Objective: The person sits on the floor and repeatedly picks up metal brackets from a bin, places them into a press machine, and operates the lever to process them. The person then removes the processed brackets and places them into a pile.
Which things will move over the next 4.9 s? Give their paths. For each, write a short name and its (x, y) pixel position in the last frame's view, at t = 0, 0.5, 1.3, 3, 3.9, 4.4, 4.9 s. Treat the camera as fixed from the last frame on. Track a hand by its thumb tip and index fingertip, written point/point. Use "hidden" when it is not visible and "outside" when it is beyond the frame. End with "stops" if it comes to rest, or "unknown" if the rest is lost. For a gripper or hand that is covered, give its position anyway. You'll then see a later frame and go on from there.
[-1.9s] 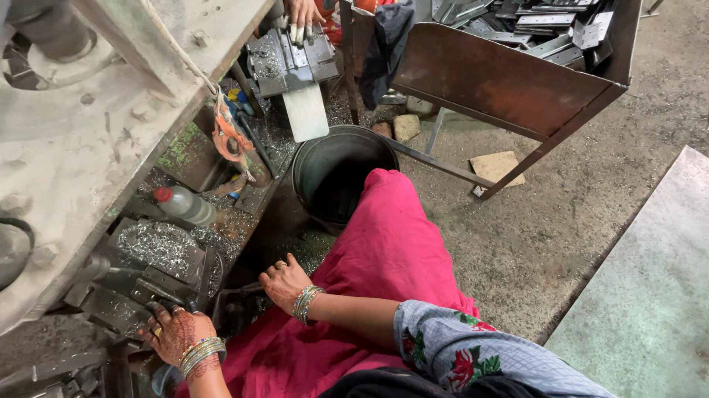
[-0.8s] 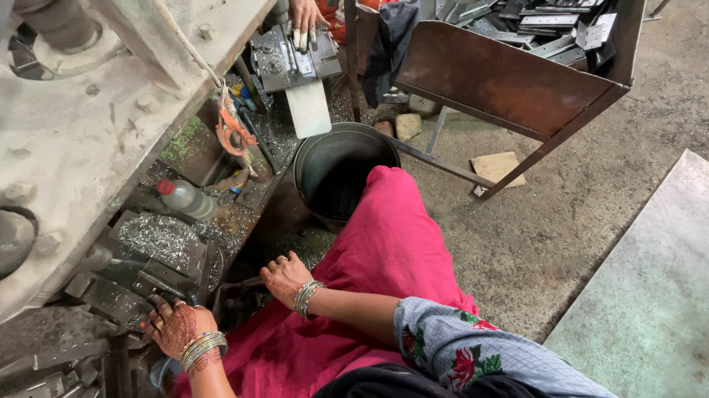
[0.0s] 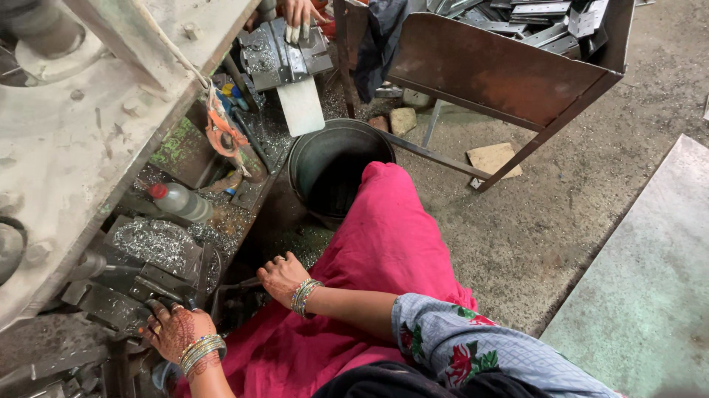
bent metal lever handle: (234, 286) (234, 287) (236, 290) (214, 269) (232, 290) (232, 267) (251, 264)
steel hinge bracket: (162, 289) (159, 290) (164, 297) (148, 294) (152, 297) (145, 268) (150, 272)
left hand: (188, 310)/(174, 310) (187, 311)/(174, 311) (191, 313)/(174, 310) (149, 315)/(136, 302) (182, 311)/(168, 309) (182, 282)/(173, 280) (177, 278)/(171, 278)
right hand: (270, 282)/(268, 276) (267, 281)/(266, 276) (270, 284)/(270, 276) (240, 261)/(241, 257) (262, 281)/(261, 274) (269, 259)/(262, 247) (285, 252)/(284, 243)

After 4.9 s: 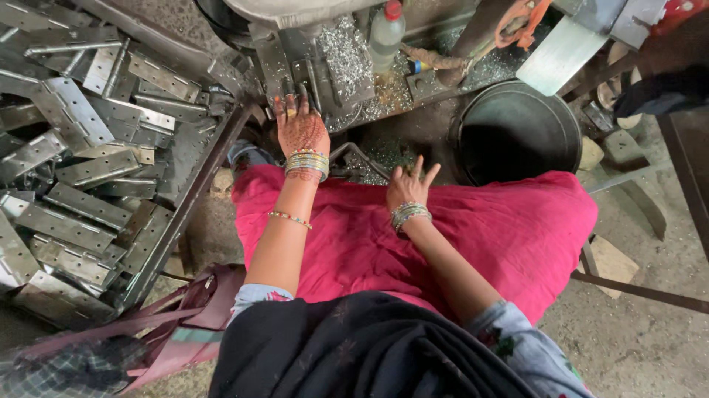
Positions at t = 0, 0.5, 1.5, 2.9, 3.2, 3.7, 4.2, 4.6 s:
bent metal lever handle: (362, 156) (359, 148) (355, 143) (342, 156) (345, 152) (344, 155) (350, 157) (351, 158)
steel hinge bracket: (301, 83) (295, 63) (273, 42) hidden hidden hidden hidden hidden
left hand: (315, 109)/(308, 104) (311, 94)/(306, 88) (296, 69)/(290, 65) (176, 137)/(163, 122) (168, 117)/(150, 80) (164, 133)/(153, 120) (187, 133)/(158, 107) (177, 126)/(165, 117)
right hand: (396, 176)/(400, 168) (398, 178)/(402, 167) (395, 173)/(397, 163) (368, 171)/(375, 166) (372, 174)/(378, 169) (376, 177)/(380, 171) stops

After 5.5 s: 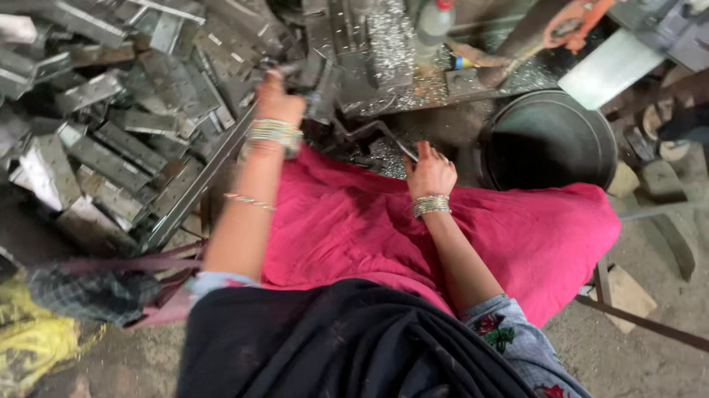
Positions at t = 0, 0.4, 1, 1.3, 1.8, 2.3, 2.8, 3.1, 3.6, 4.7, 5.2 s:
bent metal lever handle: (388, 133) (385, 131) (381, 128) (381, 130) (384, 131) (381, 135) (380, 136) (381, 139) (382, 132) (378, 145) (378, 129)
steel hinge bracket: (299, 75) (347, 77) (329, 46) (341, 63) (344, 58) (342, 65) (332, 42) (331, 44) (325, 22) (329, 57) (334, 74)
left hand: (293, 95)/(283, 75) (356, 112)/(350, 103) (341, 79)/(334, 69) (347, 94)/(340, 88) (345, 93)/(339, 86) (348, 101)/(343, 98) (340, 81)/(334, 79) (341, 76)/(336, 74) (336, 48)/(331, 46) (347, 83)/(341, 77) (339, 99)/(335, 91)
right hand: (406, 158)/(418, 148) (417, 152)/(418, 144) (415, 156)/(419, 153) (414, 157)/(419, 153) (412, 161)/(416, 155) (409, 165)/(414, 150) (410, 166)/(410, 157) (410, 166)/(414, 159) (416, 165)/(419, 154) (408, 167)/(406, 156) (411, 156)/(409, 148)

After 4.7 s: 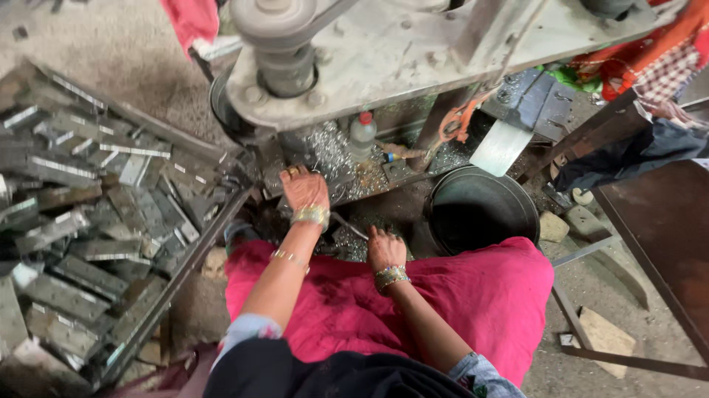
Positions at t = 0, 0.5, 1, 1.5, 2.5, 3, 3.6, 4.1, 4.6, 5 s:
bent metal lever handle: (346, 224) (344, 211) (350, 228) (348, 224) (352, 225) (355, 235) (336, 225) (339, 228) (345, 224) (344, 222)
steel hinge bracket: hidden hidden hidden hidden hidden hidden hidden (120, 210) (175, 199) (304, 173)
left hand: (314, 178)/(308, 174) (308, 191)/(304, 185) (309, 184)/(305, 178) (308, 186)/(302, 183) (307, 165)/(303, 164) (300, 163)/(294, 158) (167, 220)/(137, 215) (148, 222)/(140, 223) (183, 205)/(181, 195) (326, 207)/(321, 190)
right hand: (375, 240)/(371, 231) (375, 231)/(373, 224) (378, 248)/(378, 238) (378, 243)/(379, 231) (380, 244)/(380, 236) (382, 251)/(383, 243) (356, 244)/(361, 231) (358, 247)/(366, 236) (364, 243)/(371, 231) (369, 238)/(373, 230)

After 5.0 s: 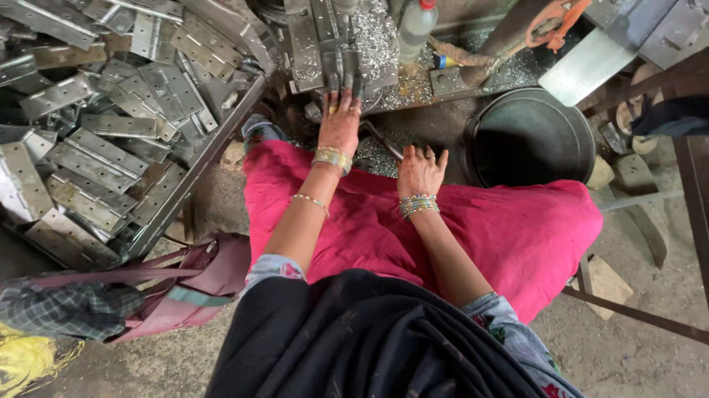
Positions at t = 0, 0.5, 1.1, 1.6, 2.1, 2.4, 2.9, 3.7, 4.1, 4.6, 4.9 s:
bent metal lever handle: (378, 136) (377, 153) (377, 146) (375, 141) (384, 143) (375, 148) (373, 144) (376, 145) (376, 147) (377, 145) (373, 139)
steel hinge bracket: (340, 69) (331, 70) (326, 50) (319, 32) (317, 12) (341, 105) (330, 57) (332, 64) (329, 49) (327, 42) (319, 34)
left hand: (360, 115)/(356, 93) (337, 102)/(335, 92) (340, 85)/(335, 82) (329, 62)/(326, 60) (334, 50)/(326, 32) (343, 133)/(336, 115) (351, 82)/(349, 79) (336, 99)/(331, 93) (339, 84)/(331, 81) (337, 66)/(332, 63) (327, 56)/(320, 54)
right hand: (403, 158)/(408, 149) (403, 182)/(410, 163) (407, 174)/(411, 168) (406, 168)/(409, 161) (409, 174)/(414, 164) (394, 168)/(401, 157) (392, 166)/(403, 157) (398, 168)/(401, 163) (403, 164)/(406, 159) (399, 165)/(403, 159) (402, 171)/(405, 161)

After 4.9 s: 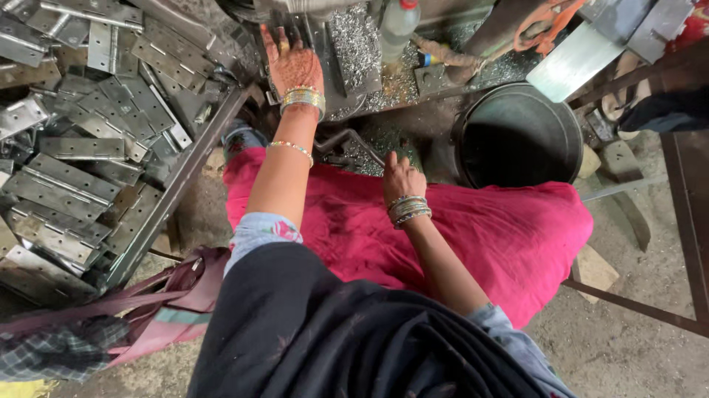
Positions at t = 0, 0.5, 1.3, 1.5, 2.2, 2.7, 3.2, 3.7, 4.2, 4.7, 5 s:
bent metal lever handle: (361, 143) (363, 141) (348, 153) (350, 153) (352, 147) (357, 145) (352, 147) (358, 147) (351, 168) (349, 167) (348, 177)
steel hinge bracket: hidden hidden hidden (89, 99) (163, 103) (271, 83) (308, 83) (311, 72) (308, 98) (302, 97) (290, 96)
left hand: (310, 58)/(302, 56) (310, 61)/(303, 51) (139, 121)/(122, 112) (147, 107)/(126, 93) (163, 118)/(164, 122) (263, 93)/(255, 69) (315, 119)/(311, 111) (320, 110)/(316, 99) (305, 135)/(299, 121) (293, 128)/(289, 117) (289, 125)/(279, 110)
right hand: (392, 175)/(396, 164) (391, 174)/(397, 169) (369, 174)/(381, 165) (368, 177)/(379, 167) (372, 174)/(382, 166) (379, 172)/(388, 165) (383, 169)/(386, 167) (386, 170)/(388, 168) (374, 191)/(374, 190) (374, 189)/(374, 187) (377, 198)/(374, 195)

